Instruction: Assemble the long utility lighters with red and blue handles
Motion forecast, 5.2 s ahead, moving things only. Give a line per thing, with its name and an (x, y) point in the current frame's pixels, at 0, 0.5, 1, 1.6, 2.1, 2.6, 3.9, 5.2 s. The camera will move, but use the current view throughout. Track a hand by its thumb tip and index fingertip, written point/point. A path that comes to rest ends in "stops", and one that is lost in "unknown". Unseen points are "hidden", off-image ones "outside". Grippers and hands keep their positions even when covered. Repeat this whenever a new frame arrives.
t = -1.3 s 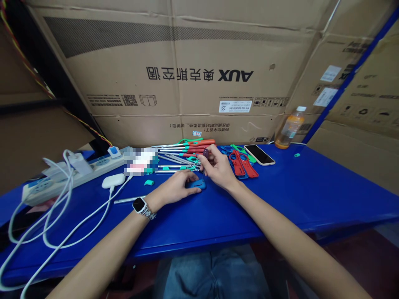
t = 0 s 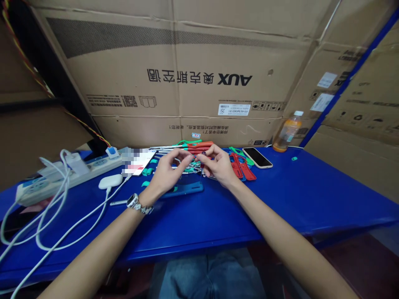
left hand: (194, 157)/(194, 158) (212, 152)/(207, 149) (209, 153)/(203, 150) (208, 155)/(206, 152) (205, 154)/(209, 155) (203, 154)/(206, 158) (207, 156)/(209, 157) (202, 191)/(200, 183)
right hand: (197, 155)/(209, 157) (194, 162)/(201, 157) (194, 170)/(197, 168) (195, 164)/(198, 166) (198, 165)/(200, 168) (199, 164)/(198, 161) (200, 164)/(196, 159) (197, 163)/(197, 149)

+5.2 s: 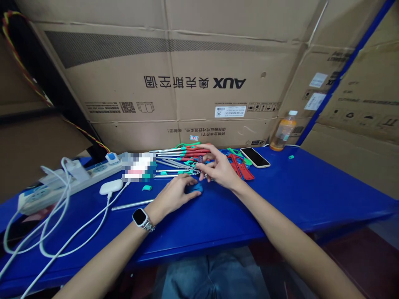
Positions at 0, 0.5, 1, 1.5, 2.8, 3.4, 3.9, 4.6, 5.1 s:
blue long utility lighter: (176, 194) (176, 194) (176, 194) (175, 195) (187, 161) (188, 145) (188, 148) (186, 170) (194, 166)
small clear-handled screwdriver: (203, 168) (199, 171) (200, 171) (200, 168) (203, 188) stops
left hand: (202, 193)/(199, 185) (203, 192)/(200, 186) (202, 192)/(200, 186) (202, 192)/(200, 186) (186, 166)/(191, 161) (176, 146)/(180, 145) (175, 148)/(177, 148) (167, 174)/(168, 175) (172, 160)/(173, 160)
right hand: (195, 166)/(195, 152) (192, 160)/(197, 163) (200, 154)/(196, 158) (194, 160)/(203, 162) (201, 169)/(200, 163) (204, 148)/(202, 146) (202, 155)/(200, 149) (188, 180)/(190, 173) (196, 176)/(198, 176)

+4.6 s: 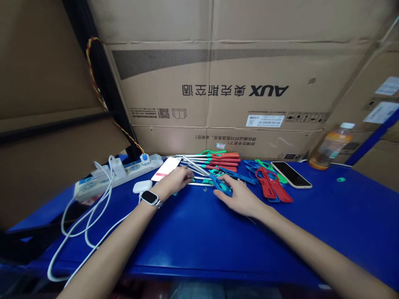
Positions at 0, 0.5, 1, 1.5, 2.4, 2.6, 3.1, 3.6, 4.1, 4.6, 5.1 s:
blue long utility lighter: (215, 180) (225, 178) (221, 182) (225, 186) (241, 204) (239, 203) (235, 204) (232, 203) (233, 203) (215, 182) (213, 178)
small green plastic collar: hidden (197, 166) (188, 159) (198, 158) (201, 165) (199, 164) (215, 178) (217, 180) (223, 186) (206, 169) (208, 172)
left hand: (191, 180)/(192, 181) (200, 168)/(200, 167) (190, 156)/(190, 160) (201, 157)/(200, 163) (204, 159)/(201, 169) (205, 159)/(202, 168) (218, 166)/(213, 175) (219, 173)/(217, 182) (227, 183)/(223, 190) (206, 163)/(202, 175) (213, 167)/(207, 178)
right hand: (215, 191)/(216, 183) (224, 188)/(225, 188) (223, 190)/(221, 182) (222, 186)/(222, 194) (219, 182)/(225, 193) (218, 183)/(225, 193) (213, 181)/(219, 189) (219, 191)/(217, 174) (220, 167)/(210, 177) (217, 186)/(219, 194) (213, 188)/(211, 188)

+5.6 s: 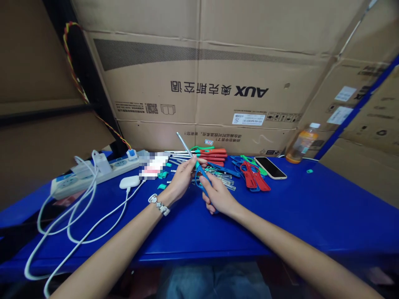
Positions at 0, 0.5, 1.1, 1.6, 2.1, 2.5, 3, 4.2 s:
blue long utility lighter: (201, 171) (199, 168) (203, 171) (205, 149) (202, 147) (203, 145) stops
small green plastic collar: (198, 164) hidden hidden (197, 150) stops
blue lighter handle half-shell: hidden hidden hidden hidden (224, 170) (224, 170) (222, 168) (202, 199)
left hand: (200, 154)/(203, 166) (200, 154)/(203, 167) (203, 160)/(204, 165) (193, 155)/(192, 152) (193, 155)/(196, 151) (194, 155)/(195, 150) (212, 166)/(217, 166) (199, 208)/(197, 198)
right hand: (198, 178)/(194, 177) (195, 178)/(193, 172) (200, 176)/(201, 179) (220, 153)/(216, 146) (215, 147)/(212, 144) (217, 147)/(214, 143) (228, 171)/(226, 167) (216, 192)/(216, 190)

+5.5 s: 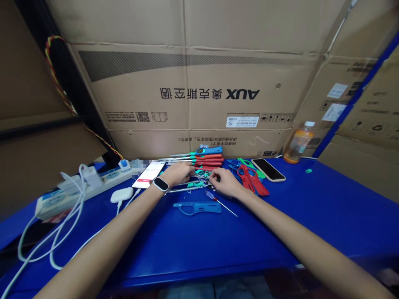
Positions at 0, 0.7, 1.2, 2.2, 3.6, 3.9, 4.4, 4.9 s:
metal lighter tube with wired igniter assembly: hidden (195, 165) (192, 162) (190, 187) (172, 204) stops
left hand: (187, 175)/(190, 177) (195, 166)/(202, 162) (194, 160)/(200, 154) (185, 185)/(185, 189) (195, 211)/(197, 216) (197, 212)/(199, 217) (195, 210)/(198, 212) (196, 210)/(200, 213)
right hand: (213, 179)/(211, 182) (206, 176)/(206, 169) (191, 179)/(192, 177) (201, 197)/(204, 198) (200, 198)/(198, 198) (201, 195)/(198, 196) stops

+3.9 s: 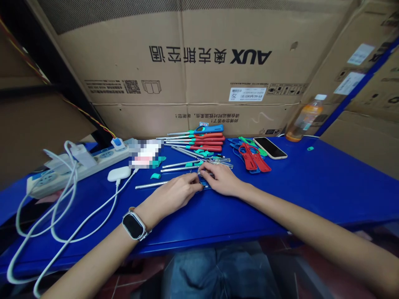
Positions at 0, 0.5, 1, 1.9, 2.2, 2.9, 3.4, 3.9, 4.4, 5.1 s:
metal lighter tube with wired igniter assembly: (173, 182) (173, 183) (173, 183) (174, 184) (177, 182) (177, 181) (178, 182) (181, 182) (183, 183) (185, 181)
left hand: (198, 189)/(200, 194) (196, 187)/(199, 189) (197, 187)/(201, 190) (201, 193)/(204, 190) (201, 192)/(200, 193) (201, 190)/(200, 192) (191, 181)/(195, 178) (189, 180)/(192, 183) stops
right hand: (201, 173)/(199, 174) (200, 173)/(198, 173) (199, 171)/(197, 172) (212, 182)/(209, 179) (213, 175)/(212, 180) (212, 185)/(207, 183) (212, 185)/(207, 182) (199, 183)/(197, 183) stops

